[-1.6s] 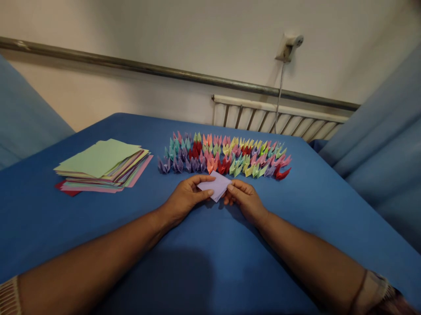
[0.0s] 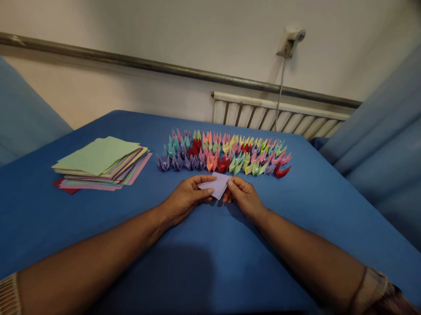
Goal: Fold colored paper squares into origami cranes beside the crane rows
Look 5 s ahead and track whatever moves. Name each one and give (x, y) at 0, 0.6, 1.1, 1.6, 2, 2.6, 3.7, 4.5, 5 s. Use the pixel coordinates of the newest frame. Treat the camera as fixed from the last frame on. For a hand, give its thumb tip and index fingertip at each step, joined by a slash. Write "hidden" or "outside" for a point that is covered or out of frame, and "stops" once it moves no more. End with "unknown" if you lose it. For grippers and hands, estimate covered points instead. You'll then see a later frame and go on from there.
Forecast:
lavender folded origami paper: (217, 186) (216, 187) (213, 186) (214, 186) (218, 192) (217, 192) (214, 194) (213, 192) (208, 182)
left hand: (216, 192)/(215, 179) (217, 191)/(213, 184) (222, 198)/(216, 188) (216, 190)/(208, 192) (218, 196)/(213, 196) (211, 189)/(207, 194) (211, 189)/(211, 189) (214, 188)/(208, 187) (210, 179)/(207, 176)
right hand: (227, 181)/(224, 190) (224, 183)/(223, 190) (219, 190)/(222, 192) (221, 188)/(224, 194) (222, 187)/(224, 189) (225, 191)/(228, 192) (226, 190)/(221, 190) (225, 184)/(225, 181) (225, 185)/(228, 189)

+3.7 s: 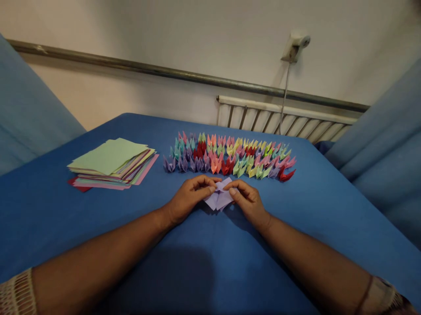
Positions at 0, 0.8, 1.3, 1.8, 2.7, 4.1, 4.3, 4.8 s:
lavender folded origami paper: (219, 195) (218, 193) (212, 183) (218, 194) (219, 188) (217, 189) (218, 194) (236, 177)
left hand: (216, 190)/(216, 190) (219, 190)/(213, 188) (215, 181)/(212, 178) (223, 196)/(220, 194) (221, 188)/(222, 194) (221, 190)/(219, 192) (224, 195)/(222, 193) (223, 192)/(214, 187)
right hand: (230, 191)/(226, 192) (230, 186)/(230, 183) (230, 187)/(232, 190) (227, 193)/(229, 193) (227, 193)/(233, 194) (231, 187)/(236, 179) (223, 192)/(226, 191) (236, 180)/(238, 181)

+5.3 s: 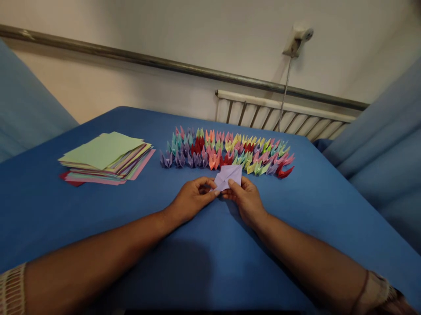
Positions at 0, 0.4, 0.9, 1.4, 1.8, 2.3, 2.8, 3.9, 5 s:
lavender folded origami paper: (228, 178) (226, 179) (222, 180) (220, 188) (214, 182) (215, 186) (213, 183) (207, 215) (205, 221)
left hand: (221, 193)/(216, 192) (219, 192)/(214, 197) (222, 188)/(216, 181) (220, 191)/(216, 186) (212, 177)/(205, 172) (213, 179)/(207, 174) (215, 180)/(211, 176) (222, 197)/(216, 204) (223, 199)/(210, 210)
right hand: (228, 180)/(227, 179) (227, 182)/(226, 184) (223, 184)/(222, 185) (230, 179)/(230, 187) (228, 181)/(228, 190) (229, 178)/(222, 195) (218, 192)/(220, 195) (228, 189)/(226, 187) (223, 196)/(226, 193)

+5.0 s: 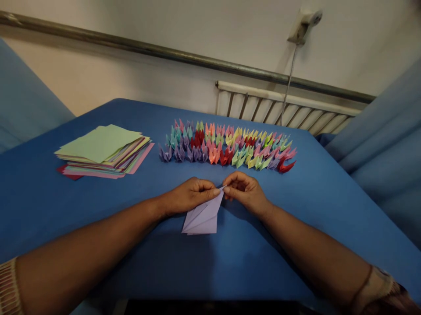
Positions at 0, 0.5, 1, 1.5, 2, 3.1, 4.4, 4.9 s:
lavender folded origami paper: (205, 215) (204, 217) (205, 220) (203, 226) (201, 232) (213, 193) (207, 194) (204, 192)
left hand: (223, 194)/(209, 204) (223, 195)/(213, 205) (223, 197)/(212, 206) (224, 198)/(212, 209) (223, 205)/(209, 212) (216, 194)/(215, 172) (208, 194)/(215, 176) (199, 226)/(197, 189)
right hand: (222, 190)/(226, 187) (221, 190)/(225, 188) (222, 189)/(226, 191) (225, 184)/(223, 198) (223, 186)/(224, 198) (227, 176)/(232, 182) (208, 221)/(210, 191) (207, 224)/(211, 191)

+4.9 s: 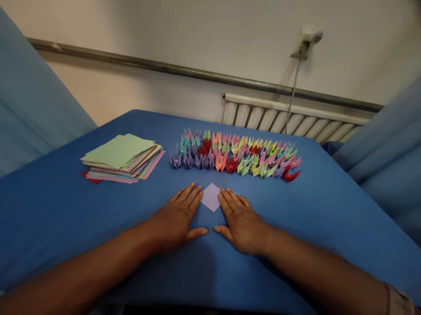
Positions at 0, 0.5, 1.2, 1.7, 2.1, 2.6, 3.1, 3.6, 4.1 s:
lavender folded origami paper: (211, 198) (214, 196) (222, 193) (218, 195) (218, 182) (223, 189) (229, 192) stops
left hand: (206, 230)/(204, 195) (223, 208)/(219, 179) (224, 234)/(224, 196) (210, 207)/(221, 200) (217, 189)/(222, 187) (224, 186)/(226, 188) (227, 210)/(234, 199) (227, 211)/(237, 197) (228, 207)/(231, 195)
right hand: (214, 229)/(218, 197) (214, 228)/(217, 197) (224, 219)/(234, 189) (235, 194)/(235, 180) (239, 188)/(239, 175) (229, 197)/(232, 190) (234, 196)/(235, 188) (234, 208)/(231, 194) (237, 200)/(236, 197)

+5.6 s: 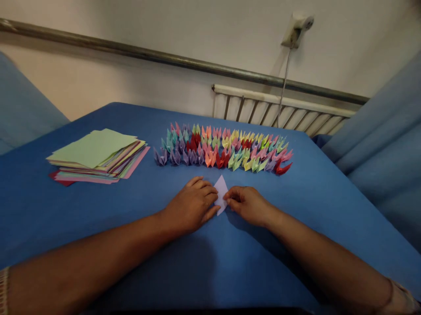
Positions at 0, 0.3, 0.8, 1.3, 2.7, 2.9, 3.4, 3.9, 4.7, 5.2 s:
lavender folded origami paper: (220, 194) (219, 195) (216, 197) (215, 199) (212, 201) (214, 202) (215, 204) (218, 208) stops
left hand: (221, 209)/(221, 202) (217, 214)/(220, 205) (212, 210)/(211, 209) (206, 206)/(208, 203) (206, 207)/(204, 209) (206, 199)/(200, 205) (210, 205)/(210, 206) (216, 218)/(213, 209) (212, 204)/(211, 208) (211, 204)/(214, 206)
right hand: (227, 201)/(223, 202) (226, 208)/(219, 201) (220, 205)/(221, 208) (223, 203)/(222, 203) (222, 205)/(212, 198) (220, 207)/(214, 199) (220, 210)/(216, 202) (228, 205)/(216, 200) (220, 198)/(220, 201) (222, 197)/(221, 201)

